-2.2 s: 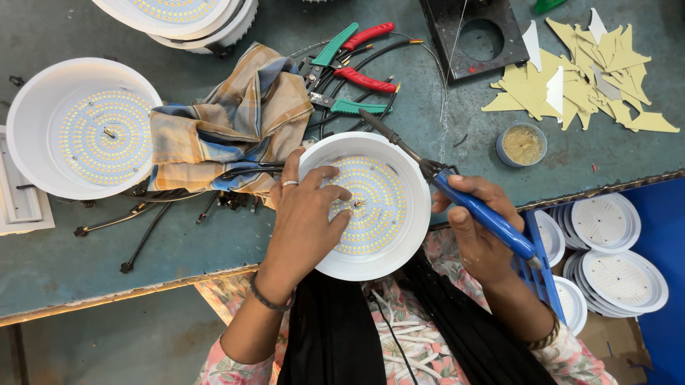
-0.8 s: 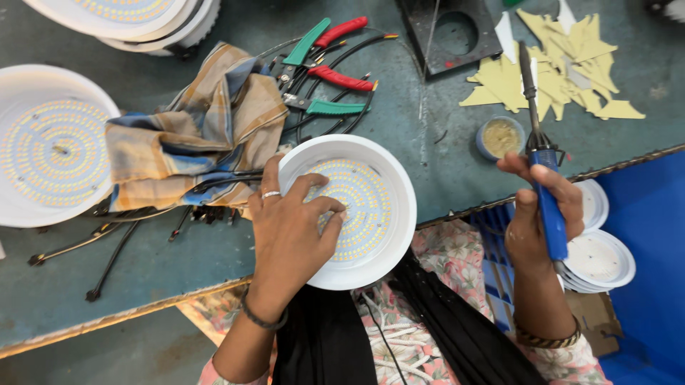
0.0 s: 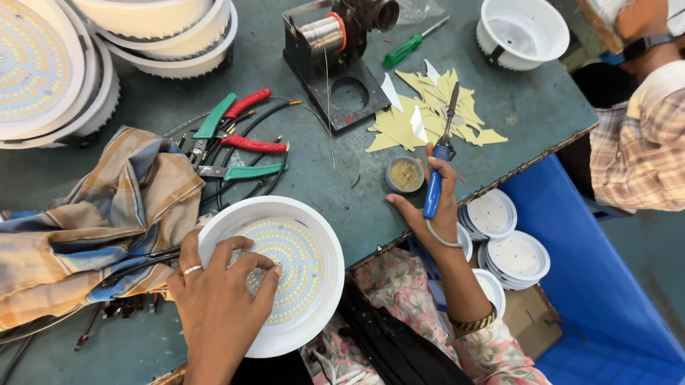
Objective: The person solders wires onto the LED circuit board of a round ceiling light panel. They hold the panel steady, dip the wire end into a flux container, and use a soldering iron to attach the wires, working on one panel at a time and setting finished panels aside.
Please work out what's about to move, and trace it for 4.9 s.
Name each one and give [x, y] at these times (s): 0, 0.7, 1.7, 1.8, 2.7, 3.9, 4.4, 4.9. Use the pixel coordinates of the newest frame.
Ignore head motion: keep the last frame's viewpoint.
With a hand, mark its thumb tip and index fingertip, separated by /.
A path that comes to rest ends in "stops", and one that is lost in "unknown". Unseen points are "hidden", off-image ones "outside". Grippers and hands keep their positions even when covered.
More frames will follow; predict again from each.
round white LED light panel: [270, 276] [291, 256] [292, 256] [291, 256] [290, 256] [285, 262] [283, 267] [277, 273]
blue soldering iron: [440, 160] [350, 206] [333, 210] [332, 210] [358, 205] [460, 162] [471, 152] [433, 180]
small blue flux container: [405, 175] [302, 258] [279, 267] [277, 268] [296, 256] [391, 195] [409, 174] [397, 181]
left hand: [273, 273]/[266, 269] [292, 257]/[284, 254] [297, 260]/[284, 251] [297, 260]/[284, 251] [290, 257]/[283, 255] [279, 265]/[274, 265] [278, 269]/[269, 265] [277, 269]/[269, 260]
right hand: [390, 198]/[433, 162] [332, 271]/[335, 230] [325, 277]/[320, 232] [324, 276]/[320, 233] [338, 265]/[346, 223] [408, 210]/[454, 176] [411, 191]/[458, 161] [434, 186]/[432, 161]

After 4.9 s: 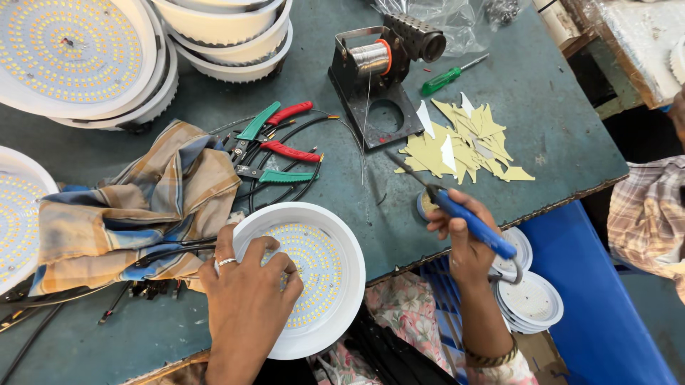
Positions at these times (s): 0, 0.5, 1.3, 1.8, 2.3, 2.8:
blue soldering iron: [455, 210] [453, 181] [447, 173] [489, 227] [414, 272] [405, 272]
right hand: [456, 216]/[456, 191] [439, 175]/[438, 169] [434, 167]/[432, 163] [488, 220]/[494, 218] [389, 271]/[391, 261] [380, 269]/[383, 263]

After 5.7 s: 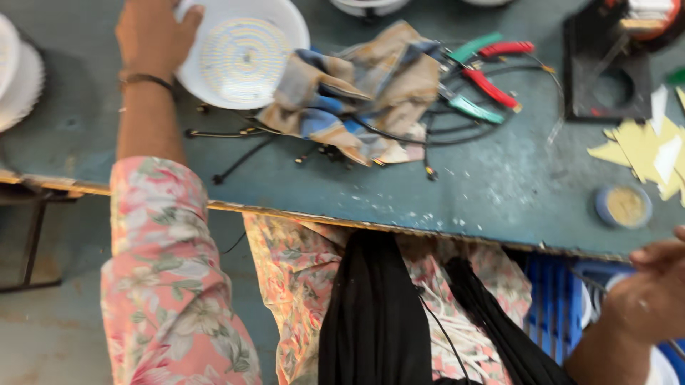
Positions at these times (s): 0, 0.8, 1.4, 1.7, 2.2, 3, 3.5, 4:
round white LED light panel: hidden [243, 72] [419, 184] [416, 191] [413, 194] [417, 198] stops
blue soldering iron: hidden [667, 245] [519, 196] [512, 188] [518, 159] [533, 149] [524, 161] [520, 166]
right hand: [683, 277]/[657, 258] [625, 272]/[653, 243] [449, 218]/[496, 191] [460, 223]/[494, 188] [473, 196]/[497, 164] [475, 191]/[513, 151] [475, 205]/[505, 166] [465, 207]/[499, 173]

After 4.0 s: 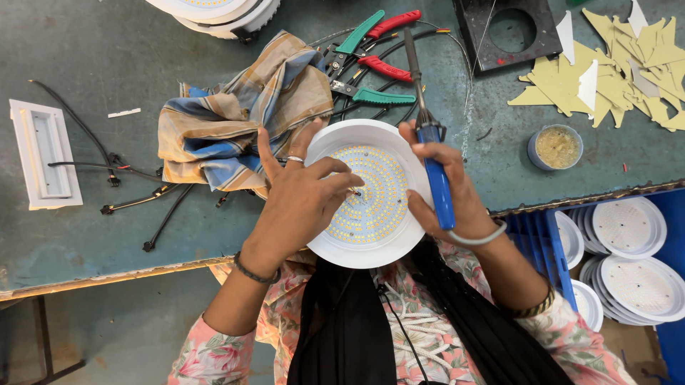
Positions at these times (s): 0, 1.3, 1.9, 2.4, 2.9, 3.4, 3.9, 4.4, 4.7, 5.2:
round white LED light panel: [363, 194] [366, 197] [366, 197] [369, 198] [364, 203] [367, 200] [370, 200] [329, 209] [349, 209] [391, 218]
blue soldering iron: [430, 141] [438, 138] [434, 140] [443, 138] [666, 95] outside outside stops
left hand: [347, 193]/[357, 188] [347, 190]/[350, 191] [354, 209]/[353, 198] [362, 206]/[355, 196] [351, 207]/[354, 201] [365, 224]/[359, 192] [363, 201]/[362, 193] [333, 205]/[324, 203] [339, 206]/[331, 205] [365, 221]/[355, 217]
right hand: [407, 190]/[420, 150] [418, 190]/[426, 148] [418, 187]/[422, 145] [418, 186]/[431, 144] [662, 109]/[659, 83] outside [460, 226]/[445, 228] [380, 218]/[373, 195] [389, 217]/[383, 201] [440, 221]/[441, 201]

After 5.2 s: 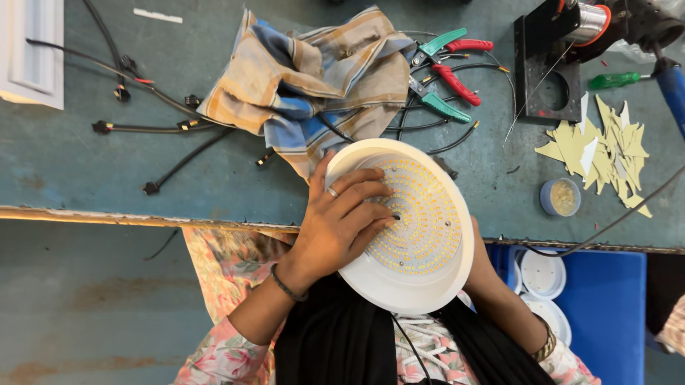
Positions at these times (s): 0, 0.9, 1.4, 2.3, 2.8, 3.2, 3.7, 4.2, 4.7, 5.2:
round white LED light panel: [396, 225] [415, 234] [404, 242] [387, 263] [387, 265] [380, 258] [392, 197] stops
left hand: [389, 221]/[382, 216] [399, 236]/[400, 229] [396, 244]/[397, 235] [390, 262]/[392, 253] [392, 265]/[395, 258] [384, 254]/[392, 247] [383, 200]/[392, 191] [377, 196]/[379, 192] [383, 201]/[384, 194] [376, 199]/[377, 195]
right hand: [429, 237]/[431, 219] [426, 244]/[417, 215] [430, 274]/[424, 225] [404, 280]/[397, 253] [405, 294]/[398, 246] [396, 280]/[389, 257] [462, 196]/[465, 166] [411, 201]/[404, 193] [414, 208]/[401, 204] [413, 210]/[395, 207]

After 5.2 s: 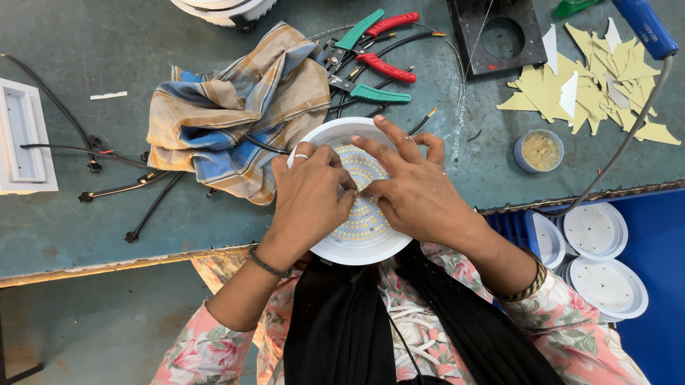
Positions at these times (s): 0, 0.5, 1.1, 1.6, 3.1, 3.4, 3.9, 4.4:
round white LED light panel: [359, 191] [361, 191] [361, 195] [369, 193] [404, 194] stops
small blue flux container: [538, 151] [538, 151] [538, 151] [538, 151] [437, 194] [426, 190] stops
left hand: [350, 196]/[350, 192] [353, 195]/[350, 194] [354, 197]/[351, 194] [363, 195]/[359, 196] [392, 191]/[393, 182] stops
right hand: [385, 199]/[366, 199] [412, 186]/[387, 187] [510, 188]/[502, 187] [413, 220]/[435, 160] [443, 228]/[474, 126] [437, 226]/[439, 126] [434, 224]/[429, 127] [432, 220]/[430, 127]

